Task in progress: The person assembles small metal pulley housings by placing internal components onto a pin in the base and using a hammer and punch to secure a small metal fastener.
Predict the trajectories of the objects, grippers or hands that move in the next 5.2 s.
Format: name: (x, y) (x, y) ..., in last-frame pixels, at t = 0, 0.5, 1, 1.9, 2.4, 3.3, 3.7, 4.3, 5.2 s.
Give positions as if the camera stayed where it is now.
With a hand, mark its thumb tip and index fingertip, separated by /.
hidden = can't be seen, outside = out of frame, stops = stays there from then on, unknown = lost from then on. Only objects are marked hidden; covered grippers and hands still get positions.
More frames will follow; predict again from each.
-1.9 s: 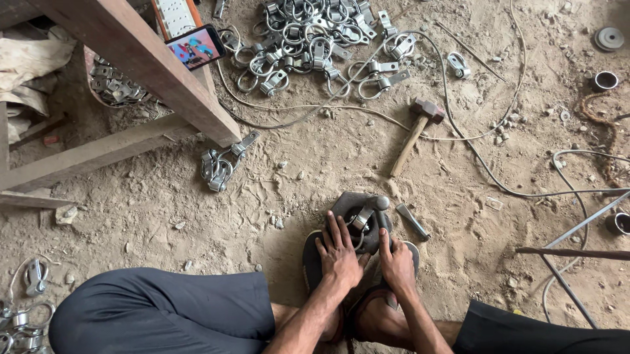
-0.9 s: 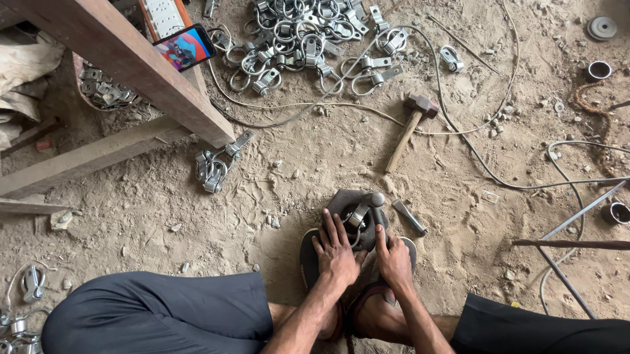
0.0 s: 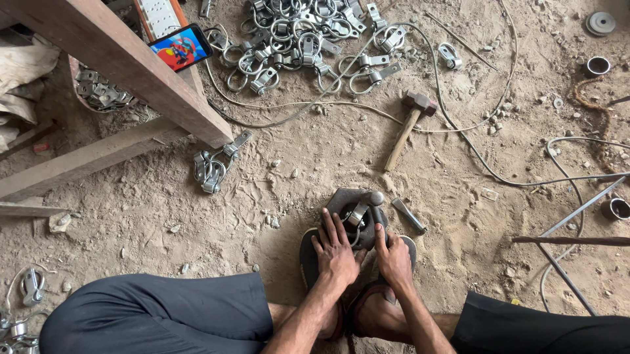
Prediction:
ball-peen hammer: (376, 212) (379, 211) (376, 213) (389, 211) (388, 211) (383, 209) (378, 214) (384, 209) (375, 215)
right hand: (379, 227)/(378, 247) (383, 226)/(383, 239) (379, 228)/(384, 234) (389, 227)/(387, 241) (391, 224)/(388, 244) (387, 224)/(381, 244) (382, 229)/(385, 238) (387, 225)/(384, 241) (381, 230)/(379, 247)

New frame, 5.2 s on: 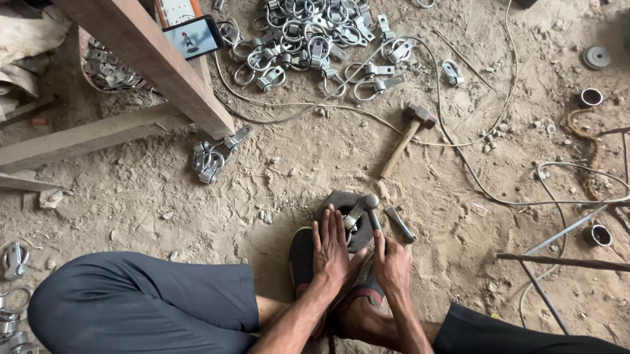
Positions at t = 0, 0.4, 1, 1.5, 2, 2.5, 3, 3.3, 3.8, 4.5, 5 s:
ball-peen hammer: (374, 216) (382, 212) (372, 215) (388, 213) (372, 213) (392, 217) (375, 212) (384, 216) (372, 215) stops

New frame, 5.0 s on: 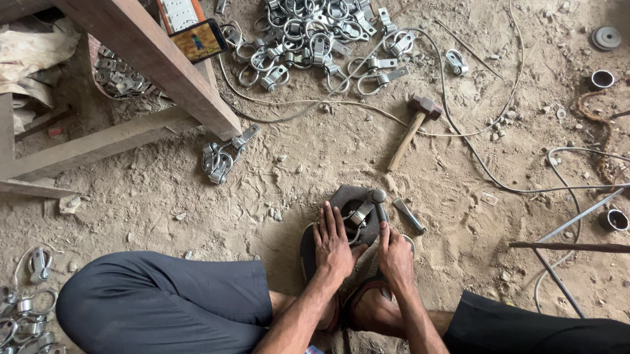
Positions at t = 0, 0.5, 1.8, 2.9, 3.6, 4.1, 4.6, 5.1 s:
ball-peen hammer: (381, 210) (407, 211) (386, 204) (396, 206) (384, 202) (378, 205) (409, 210) (380, 209)
right hand: (385, 225)/(382, 242) (407, 225)/(398, 244) (391, 219)/(387, 242) (397, 221)/(390, 240) (391, 218)/(385, 240) (384, 219)/(382, 236) (407, 225)/(394, 239) (385, 223)/(388, 243)

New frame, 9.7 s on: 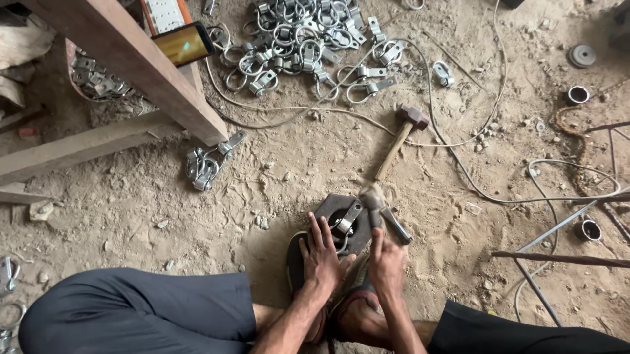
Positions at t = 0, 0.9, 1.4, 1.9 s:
ball-peen hammer: (375, 216) (361, 224) (384, 220) (375, 223)
right hand: (377, 232)/(374, 256) (369, 237)/(371, 262) (389, 237)/(380, 260) (382, 235)/(384, 260)

